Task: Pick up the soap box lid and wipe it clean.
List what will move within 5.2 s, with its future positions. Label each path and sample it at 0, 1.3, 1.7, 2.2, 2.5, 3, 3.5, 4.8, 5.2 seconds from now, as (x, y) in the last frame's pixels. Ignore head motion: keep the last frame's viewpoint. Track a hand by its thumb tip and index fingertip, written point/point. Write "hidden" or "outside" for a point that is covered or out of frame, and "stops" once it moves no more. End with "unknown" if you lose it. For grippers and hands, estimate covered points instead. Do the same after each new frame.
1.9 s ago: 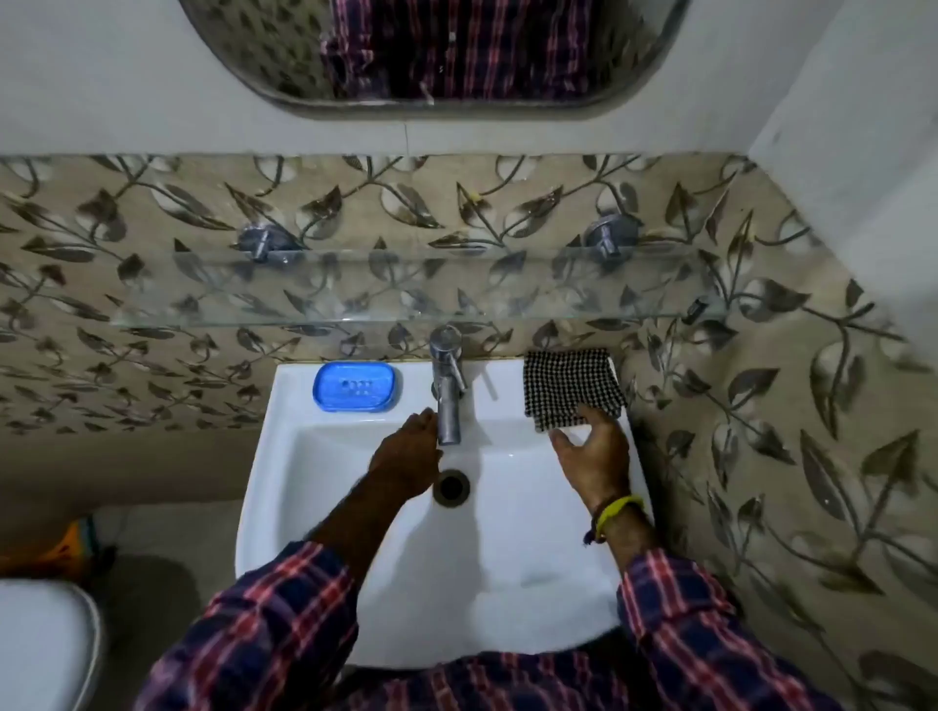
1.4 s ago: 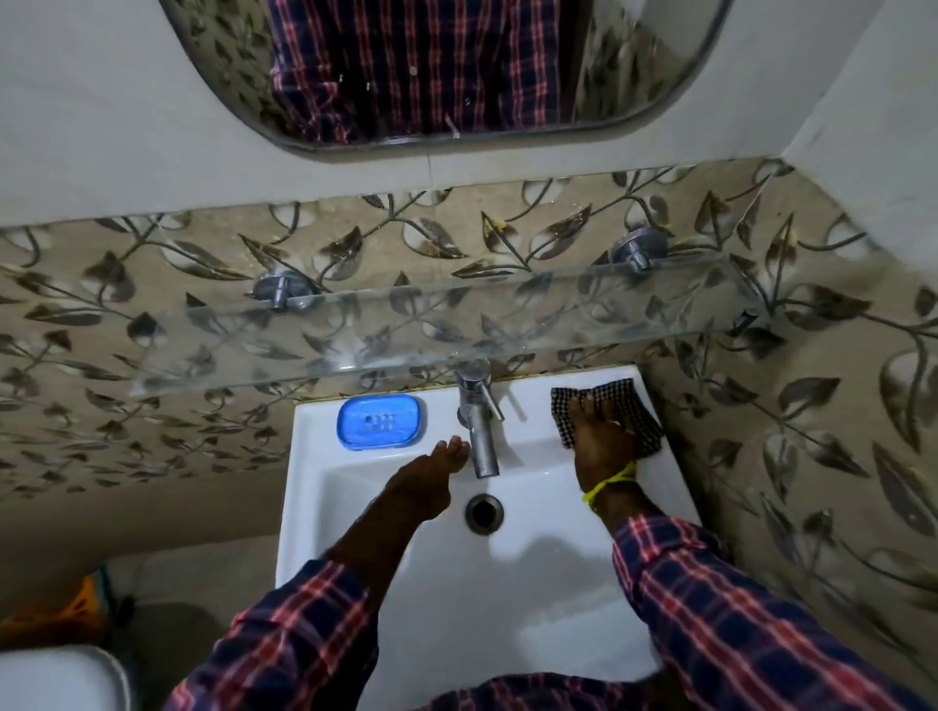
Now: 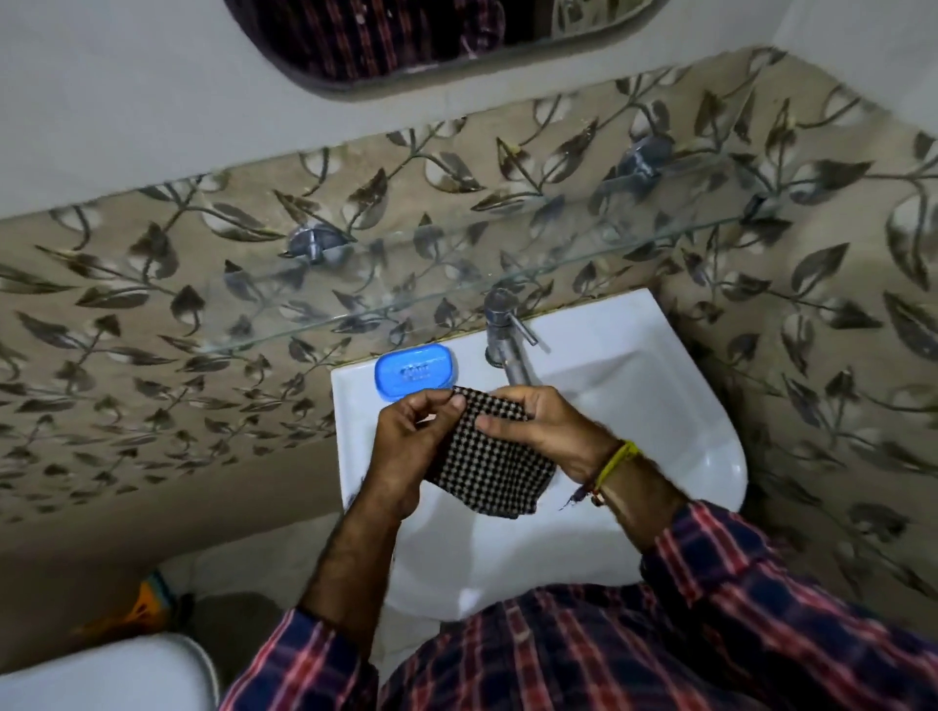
blue plastic soap box lid: (413, 371) (412, 370) (412, 367) (444, 428) (463, 442) (475, 425) (483, 415) (505, 395) (509, 395)
black and white checkered cloth: (490, 457) (506, 439) (517, 425) (555, 429) (548, 446) (570, 412) (537, 422) (543, 447) (546, 461)
left hand: (460, 401)/(464, 401) (428, 398)/(401, 383) (424, 396)/(395, 393) (456, 463)/(445, 383) (473, 460)/(450, 399) (454, 384)/(477, 368) (482, 365)/(503, 343) (497, 354)/(513, 334) (494, 354)/(514, 336)
right hand: (475, 423)/(472, 414) (489, 403)/(491, 402) (503, 389)/(504, 391) (522, 403)/(534, 393) (520, 411)/(528, 404) (535, 367)/(540, 372) (500, 369)/(506, 366) (508, 403)/(504, 406) (505, 426)/(498, 424)

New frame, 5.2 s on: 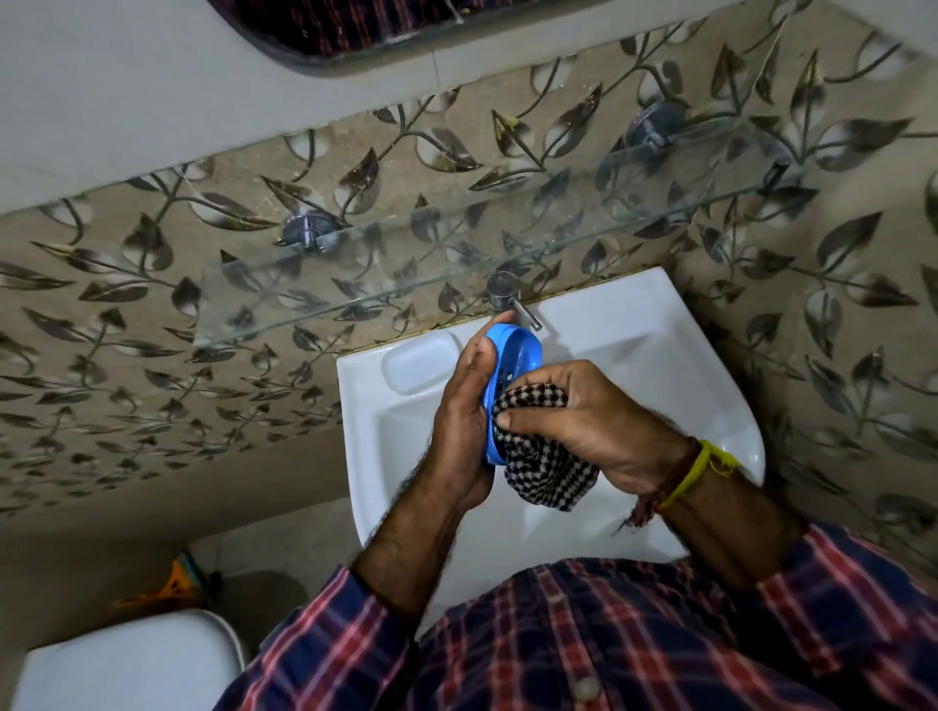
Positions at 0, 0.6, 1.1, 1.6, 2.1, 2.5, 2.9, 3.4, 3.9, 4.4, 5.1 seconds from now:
blue plastic soap box lid: (507, 383) (505, 393) (501, 392) (481, 386) (514, 388) (502, 385) (494, 382) (480, 379) (477, 370) (469, 364) (482, 383)
black and white checkered cloth: (542, 452) (531, 440) (526, 437) (522, 417) (559, 410) (550, 416) (542, 417) (530, 414) (508, 410) (507, 432) (615, 377)
left hand: (490, 341)/(512, 321) (490, 343)/(513, 331) (484, 341)/(514, 341) (456, 317)/(510, 338) (542, 422)/(513, 329) (528, 407)/(498, 337) (521, 394)/(482, 331) (484, 354)/(482, 330) (460, 326)/(499, 320) (422, 313)/(495, 324) (406, 338)/(497, 321)
right hand: (501, 415)/(494, 414) (504, 443)/(492, 438) (502, 444)/(486, 439) (482, 425)/(492, 422) (522, 356)/(509, 365) (515, 374)/(497, 376) (512, 378)/(495, 376) (493, 386)/(488, 374) (479, 415)/(475, 405) (507, 441)/(475, 427) (610, 323)/(595, 318)

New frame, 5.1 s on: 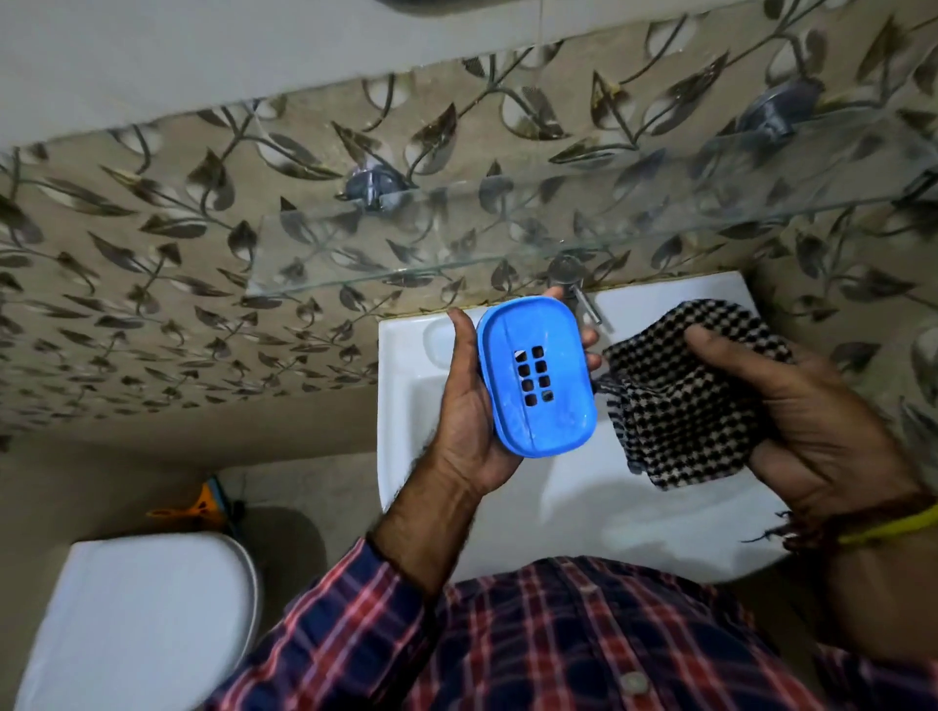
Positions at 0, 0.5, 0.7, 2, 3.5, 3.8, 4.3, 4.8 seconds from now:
blue plastic soap box lid: (535, 377) (547, 397) (537, 402) (534, 398) (541, 364) (533, 362) (532, 357) (529, 367)
black and white checkered cloth: (689, 396) (576, 356) (557, 364) (543, 371) (565, 408) (556, 392) (565, 365) (553, 355)
left hand: (462, 317)/(560, 312) (480, 327)/(581, 325) (489, 332)/(578, 336) (493, 319)/(579, 316) (460, 299)/(566, 292) (456, 299)/(558, 289) (445, 296)/(548, 282) (451, 295)/(546, 280)
right hand: (696, 335)/(676, 326) (563, 350)/(568, 342) (550, 354)/(548, 342) (541, 373)/(529, 349) (581, 424)/(558, 400) (571, 401)/(559, 383) (564, 374)/(557, 355) (545, 361)/(545, 342)

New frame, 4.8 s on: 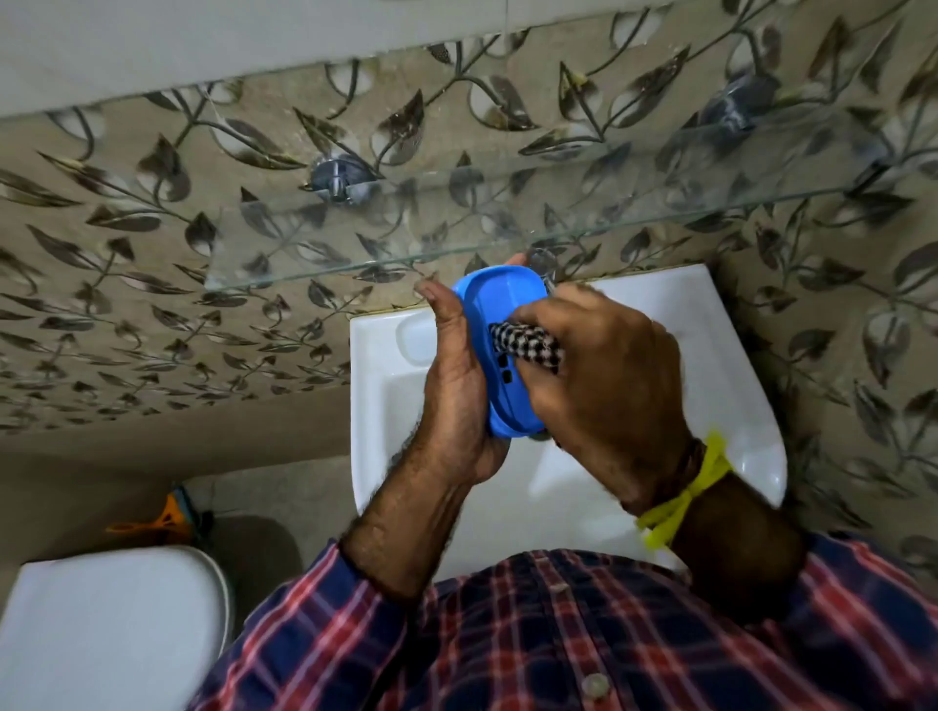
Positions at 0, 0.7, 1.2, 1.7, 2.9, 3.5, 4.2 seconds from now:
blue plastic soap box lid: (503, 358) (510, 372) (508, 358) (505, 359) (510, 358) (498, 358) (492, 402)
black and white checkered cloth: (526, 344) (527, 323) (531, 313) (525, 319) (562, 447) (567, 435) (510, 341)
left hand: (421, 286)/(518, 271) (448, 298)/(535, 289) (448, 289)/(526, 277) (444, 292)/(532, 302) (483, 284)/(529, 279) (438, 277)/(504, 294) (461, 307)/(504, 326)
right hand: (518, 350)/(518, 332) (510, 323)/(523, 304) (527, 301)/(535, 298) (527, 309)/(523, 296) (530, 420)/(510, 399) (506, 416)/(515, 391) (503, 337)/(471, 310)

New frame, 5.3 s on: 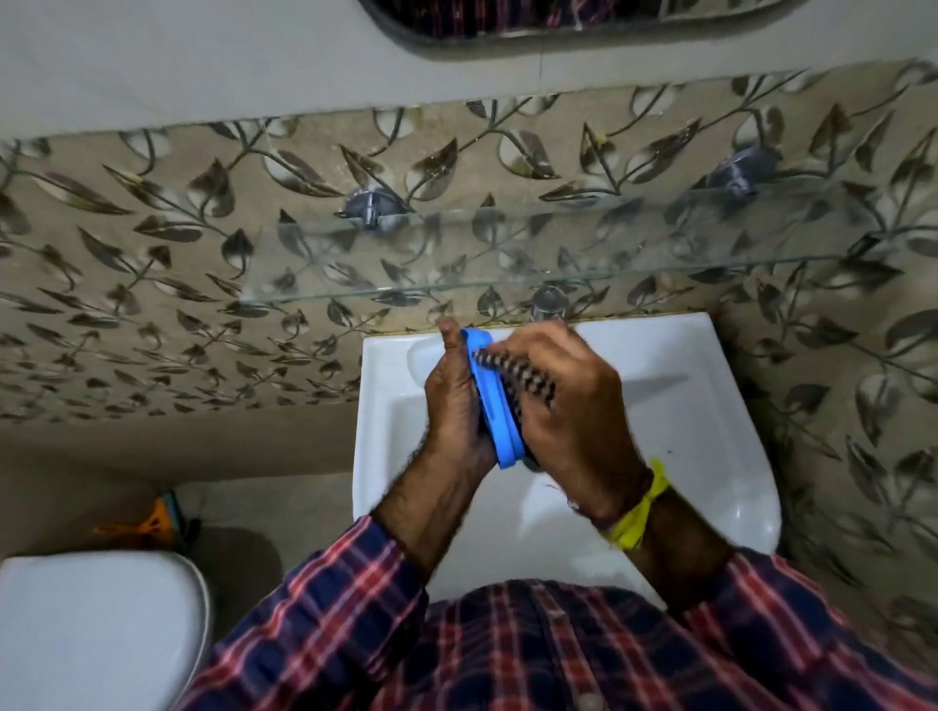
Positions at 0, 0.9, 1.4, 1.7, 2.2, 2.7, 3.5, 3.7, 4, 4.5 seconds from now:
blue plastic soap box lid: (492, 400) (461, 369) (501, 432) (511, 439) (493, 409) (465, 393) (445, 352) (445, 355) (475, 370) (466, 401)
black and white checkered cloth: (520, 377) (513, 413) (533, 398) (543, 420) (538, 409) (520, 431) (500, 397) (495, 396) (523, 380) (510, 412)
left hand: (457, 320)/(509, 350) (425, 324)/(482, 356) (472, 311)/(500, 369) (462, 310)/(489, 390) (430, 318)/(476, 375) (405, 333)/(439, 357) (431, 346)/(468, 335) (452, 360)/(464, 345) (393, 337)/(454, 338) (384, 285)/(442, 345)
right hand: (525, 375)/(496, 348) (500, 408)/(495, 365) (516, 390)/(504, 360) (516, 404)/(511, 370) (522, 393)/(511, 359) (512, 408)/(504, 371) (479, 382)/(483, 342) (471, 385)/(479, 344) (509, 373)/(509, 330) (484, 408)/(481, 367)

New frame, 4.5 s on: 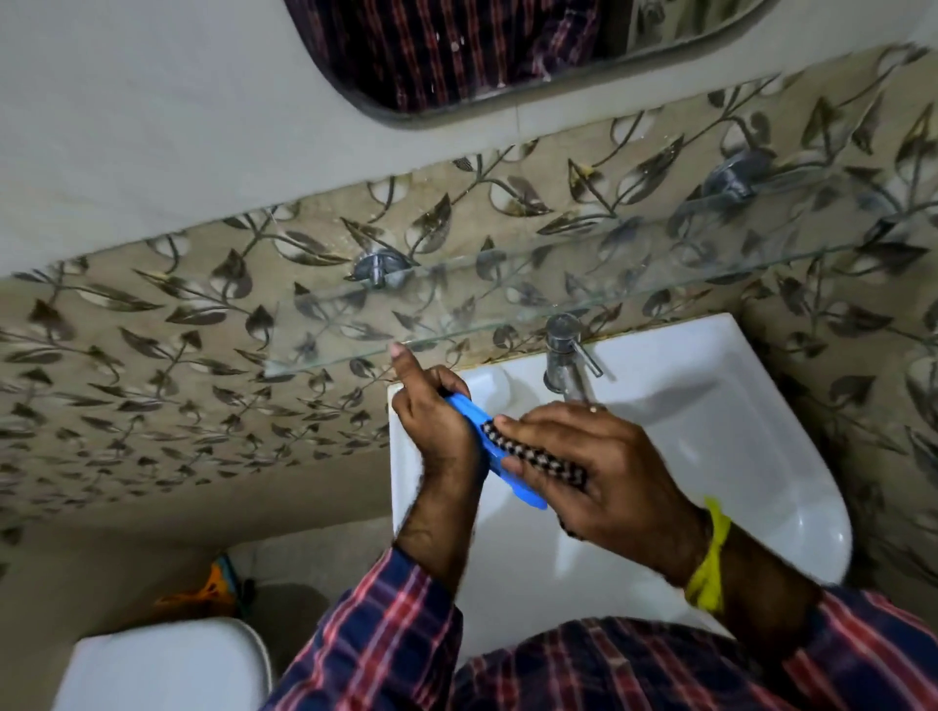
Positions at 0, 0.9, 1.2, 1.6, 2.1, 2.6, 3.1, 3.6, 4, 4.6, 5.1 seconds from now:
blue plastic soap box lid: (491, 447) (495, 429) (547, 469) (549, 422) (546, 419) (550, 452) (548, 459) (534, 436) (522, 420) stops
black and white checkered cloth: (535, 456) (562, 460) (627, 458) (623, 412) (642, 419) (561, 405) (557, 430) (551, 461) (544, 502) (556, 501) (555, 483)
left hand: (397, 343)/(460, 393) (413, 393)/(464, 393) (527, 374)/(575, 407) (493, 369)/(565, 378) (510, 367)/(541, 343) (513, 379)/(551, 356) (506, 383)/(552, 365) (491, 376)/(540, 361) (477, 365)/(529, 354) (471, 359)/(530, 369) (472, 358)/(528, 371)
right hand: (508, 454)/(500, 413) (535, 439)/(538, 393) (564, 408)/(543, 384) (584, 361)/(593, 349) (613, 365)/(618, 351) (547, 402)/(537, 377) (554, 434)/(536, 399) (550, 470)/(532, 438) (547, 487)/(520, 466) (577, 484)/(540, 478) (572, 469)/(541, 458)

